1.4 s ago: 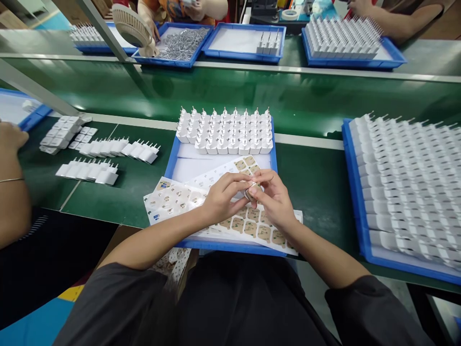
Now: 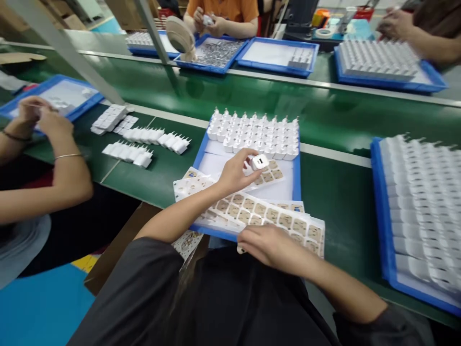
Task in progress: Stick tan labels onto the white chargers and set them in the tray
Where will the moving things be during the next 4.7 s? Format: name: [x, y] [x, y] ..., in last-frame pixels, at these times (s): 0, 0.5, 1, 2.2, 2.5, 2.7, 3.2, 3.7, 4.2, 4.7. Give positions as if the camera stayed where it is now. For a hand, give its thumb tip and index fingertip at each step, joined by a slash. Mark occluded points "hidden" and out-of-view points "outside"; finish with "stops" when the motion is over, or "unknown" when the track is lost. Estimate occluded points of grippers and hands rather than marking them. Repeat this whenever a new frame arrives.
white charger: [257, 163] [215, 113] [155, 161] stops
white charger: [228, 145] [228, 145] [228, 145] [228, 145] [228, 145] [228, 145] [228, 144] [227, 148] [273, 183] [272, 185]
tan label: hidden hidden hidden hidden hidden [266, 197] [270, 190] [270, 190] [284, 204] [278, 220]
mostly peeled white label sheet: [234, 185] [234, 185] [234, 185] [240, 192] [237, 192] [225, 186] stops
left hand: [261, 171]/[258, 156] [218, 122]/[209, 102] [160, 166]/[153, 160] [262, 189]/[259, 190] [261, 189]/[255, 192] [252, 187]/[249, 181] [230, 152]/[232, 144] [231, 154]/[229, 142] [269, 182]/[275, 176] [273, 194]/[284, 178]
right hand: [241, 245]/[240, 248] [182, 249]/[180, 243] [263, 248]/[256, 246] [268, 189]/[261, 186] [269, 194]/[265, 195] [274, 195]/[271, 196] [277, 185]/[275, 187] [277, 188]/[275, 189] [289, 203]/[290, 202] [285, 214]/[285, 212]

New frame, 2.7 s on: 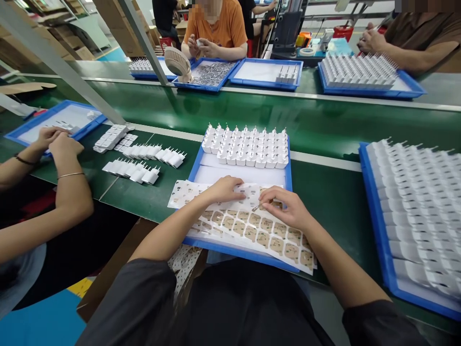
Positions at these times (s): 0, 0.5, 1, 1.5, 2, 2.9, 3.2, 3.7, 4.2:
white charger: [222, 157] [221, 157] [220, 160] [262, 193] [261, 195] [263, 198] stops
tan label: [256, 207] [261, 199] [261, 200] [271, 212] [266, 229] [269, 198] stops
left hand: [245, 197]/[242, 191] [223, 164]/[224, 156] [223, 166]/[221, 155] [258, 192]/[264, 186] [262, 203]/[272, 187] [265, 207]/[273, 188] stops
right hand: [264, 205]/[262, 205] [266, 195]/[265, 196] [266, 197]/[266, 198] [276, 211]/[277, 210] [272, 223]/[272, 221] [276, 193]/[276, 195] [276, 194]/[276, 195] stops

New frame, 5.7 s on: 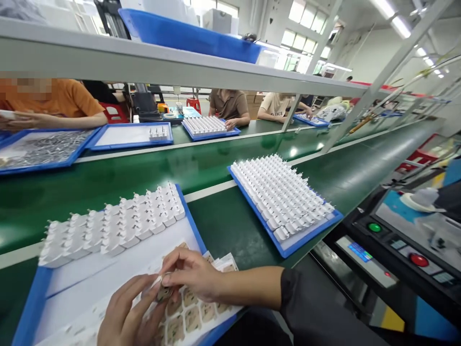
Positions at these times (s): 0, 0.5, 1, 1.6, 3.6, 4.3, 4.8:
white charger: [159, 286] [153, 287] [157, 288] [157, 285] outside outside outside

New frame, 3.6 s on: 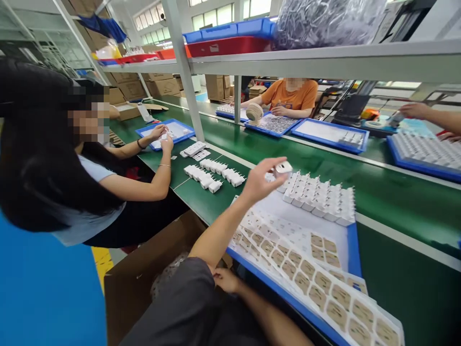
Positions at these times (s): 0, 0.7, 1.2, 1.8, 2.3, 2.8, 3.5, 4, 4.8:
white charger: [282, 169] [222, 189] [218, 184] [221, 189] stops
white charger: [298, 199] [298, 199] [298, 199] [298, 199] [298, 199] [298, 199] [298, 199] [292, 196] [344, 245]
tan label: hidden hidden hidden hidden hidden hidden [332, 252] [330, 252] [353, 260]
mostly peeled white label sheet: [283, 229] [283, 229] [283, 229] [283, 229] [280, 227] [291, 237] [291, 226] stops
left hand: [285, 175]/[286, 162] [222, 193]/[222, 184] [221, 189]/[219, 179] [295, 230]/[299, 224] [310, 240]/[312, 235] [323, 243]/[317, 246] [298, 210]/[297, 200] [285, 201]/[288, 194] [334, 253]/[346, 244]

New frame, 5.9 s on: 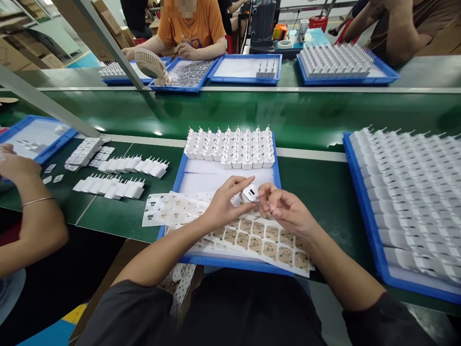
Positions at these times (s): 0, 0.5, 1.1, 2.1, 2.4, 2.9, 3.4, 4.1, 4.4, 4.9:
white charger: [249, 194] [252, 197] [251, 199] [251, 200] [252, 200] [252, 201] [256, 199] [257, 201] [260, 204] [256, 202]
tan label: [267, 207] [261, 199] [260, 199] [257, 200] [257, 200] [257, 201] [258, 199] [259, 202] [261, 208] [259, 203]
left hand: [256, 205]/[258, 178] [254, 206]/[255, 190] [255, 208]/[257, 191] [253, 207]/[258, 193] [254, 206]/[259, 194] [255, 208]/[259, 195] [255, 207]/[256, 195] [256, 208]/[257, 198] [257, 209]/[263, 202] [257, 208]/[260, 198]
right hand: [271, 209]/[272, 210] [268, 193]/[269, 194] [267, 193]/[267, 193] [265, 194]/[267, 194] [264, 196]/[265, 196] [264, 194]/[265, 194] [255, 207]/[261, 192] [259, 206]/[263, 194] [262, 200]/[266, 198] [266, 197]/[265, 196]

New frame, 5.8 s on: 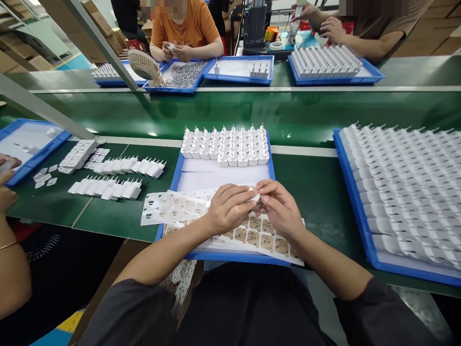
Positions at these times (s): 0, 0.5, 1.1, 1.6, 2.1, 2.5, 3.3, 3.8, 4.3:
white charger: [254, 198] [254, 197] [252, 195] [232, 168] [226, 165] [125, 153] [134, 192] [142, 194] [142, 194]
left hand: [253, 206]/[253, 206] [253, 207]/[253, 208] [252, 201]/[251, 193] [232, 176]/[230, 157] [224, 170]/[225, 153] [123, 164]/[113, 145] [144, 190]/[143, 182] [237, 193]/[236, 183] [236, 200]/[242, 194]
right hand: [262, 197]/[261, 196] [261, 197]/[261, 196] [258, 204]/[252, 206] [193, 287]/[188, 288] unknown

